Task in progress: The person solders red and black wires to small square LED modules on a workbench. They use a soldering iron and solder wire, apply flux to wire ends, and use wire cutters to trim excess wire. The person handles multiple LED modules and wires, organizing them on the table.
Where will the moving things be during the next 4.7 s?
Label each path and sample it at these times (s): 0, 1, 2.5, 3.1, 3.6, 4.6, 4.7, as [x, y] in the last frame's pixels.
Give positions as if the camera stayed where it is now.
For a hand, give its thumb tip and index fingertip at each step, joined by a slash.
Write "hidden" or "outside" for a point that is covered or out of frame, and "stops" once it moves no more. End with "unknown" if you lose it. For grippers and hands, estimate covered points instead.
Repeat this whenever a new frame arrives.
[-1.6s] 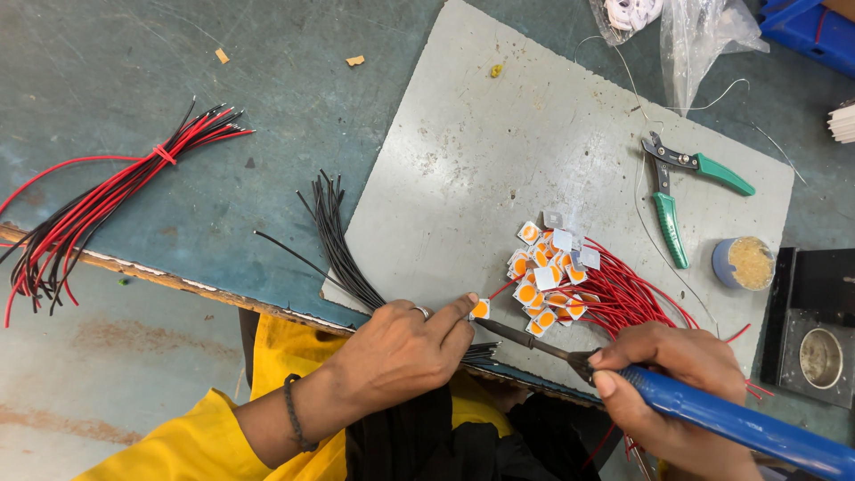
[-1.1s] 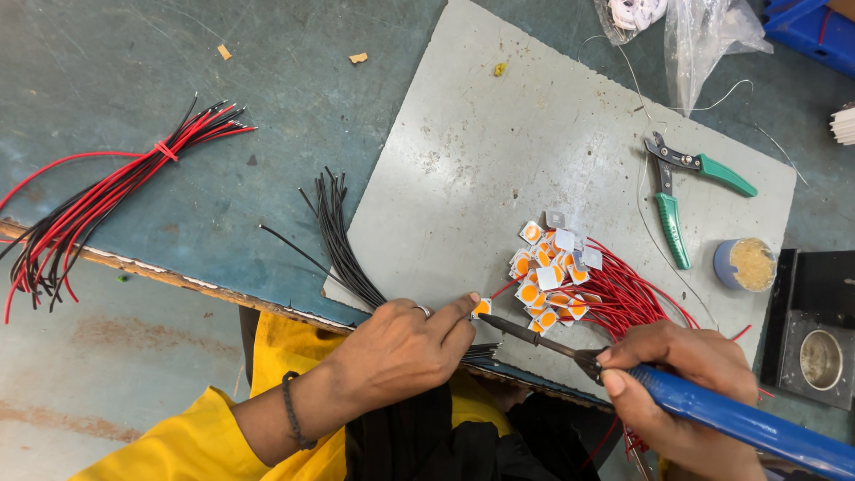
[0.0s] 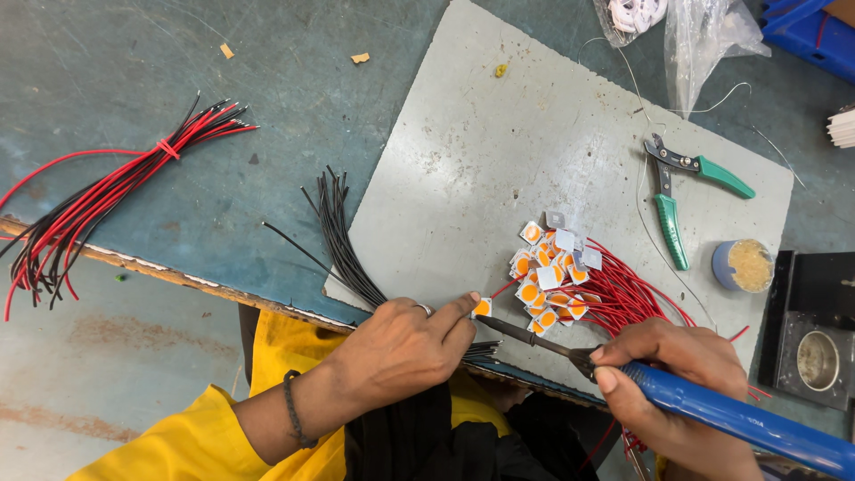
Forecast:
blue-handled soldering iron: [655, 385] [685, 375] [511, 283] [528, 318] [520, 306] [538, 320] [578, 319]
bunch of black wires: [363, 286] [364, 286] [321, 246] [333, 259] [336, 255] stops
square LED module with red lead: [481, 307] [481, 307] [444, 243] stops
left hand: [450, 339]/[443, 331] [448, 341]/[441, 334] [408, 314]/[417, 288] [416, 334]/[418, 307] [416, 334]/[421, 306] [405, 329]/[404, 316] [407, 328]/[409, 313]
right hand: [604, 375]/[613, 363] [659, 364]/[664, 351] [467, 300]/[494, 269] [486, 339]/[503, 327] [475, 317]/[497, 310] [512, 334]/[514, 319] [551, 347]/[561, 326]

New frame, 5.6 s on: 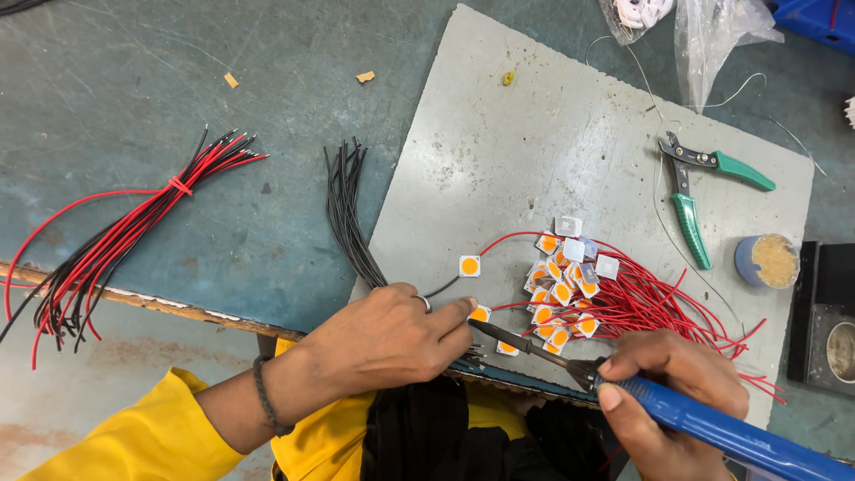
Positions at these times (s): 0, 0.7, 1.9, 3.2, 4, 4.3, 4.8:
blue-handled soldering iron: [648, 397] [651, 399] [637, 411] [539, 345] [531, 341] [571, 364] [633, 455]
bunch of black wires: [370, 273] [369, 272] [364, 273] [360, 279] [363, 299] [361, 297] [368, 299]
square LED module with red lead: [478, 315] [478, 316] [477, 317] [504, 310] stops
square LED module with red lead: [508, 346] [508, 346] [508, 346] [498, 340] [486, 344] stops
left hand: [443, 344]/[439, 329] [440, 344]/[436, 329] [435, 346]/[438, 330] [447, 352]/[456, 330] [443, 377]/[445, 359] stops
right hand: [603, 384]/[619, 372] [610, 391]/[626, 379] [583, 393]/[598, 380] [506, 352]/[520, 344] [490, 357]/[514, 345] [537, 379]/[553, 360] [635, 451]/[640, 438]

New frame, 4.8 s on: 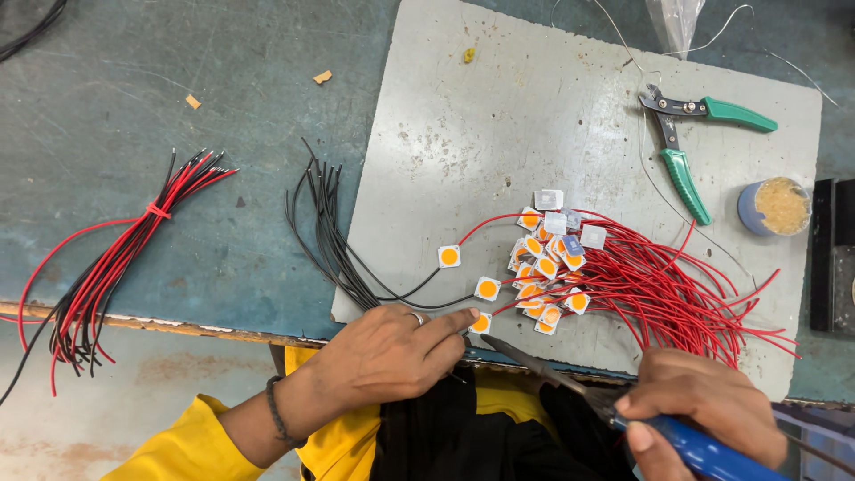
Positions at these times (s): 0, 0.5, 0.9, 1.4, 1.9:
blue-handled soldering iron: [639, 421] [628, 414] [638, 413] [630, 408] [666, 405]
right hand: [640, 416]/[644, 403] [609, 408]/[613, 394] [614, 403]/[619, 389] [607, 404]/[613, 387] [659, 401]/[659, 380]

